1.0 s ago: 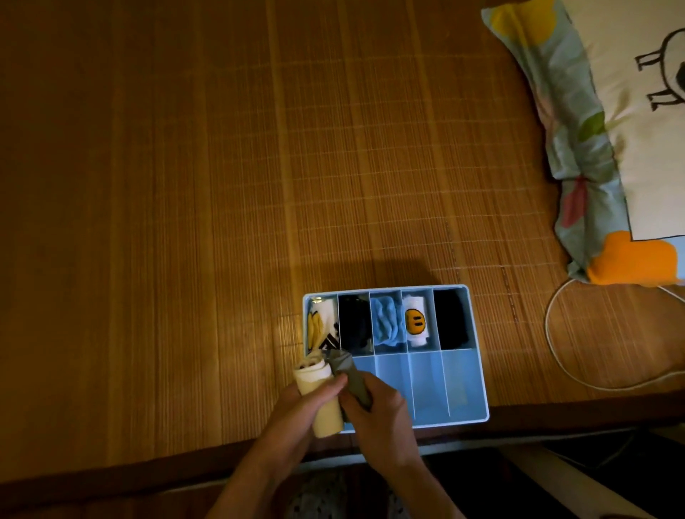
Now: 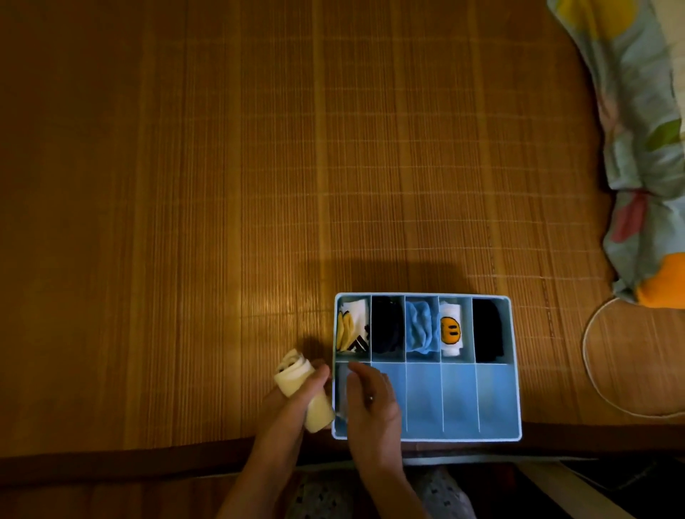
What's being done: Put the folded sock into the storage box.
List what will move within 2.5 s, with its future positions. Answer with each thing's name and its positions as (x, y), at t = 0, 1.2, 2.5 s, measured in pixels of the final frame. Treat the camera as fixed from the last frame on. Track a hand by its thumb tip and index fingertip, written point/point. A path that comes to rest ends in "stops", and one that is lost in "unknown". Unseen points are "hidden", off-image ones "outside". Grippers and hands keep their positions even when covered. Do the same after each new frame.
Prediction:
rolled cream sock: (304, 392) (398, 400) (391, 393)
left hand: (330, 372)/(327, 365) (390, 391)/(392, 393) (344, 356)/(347, 345)
right hand: (352, 374)/(345, 364) (396, 406)/(405, 384) (522, 370)/(511, 362)

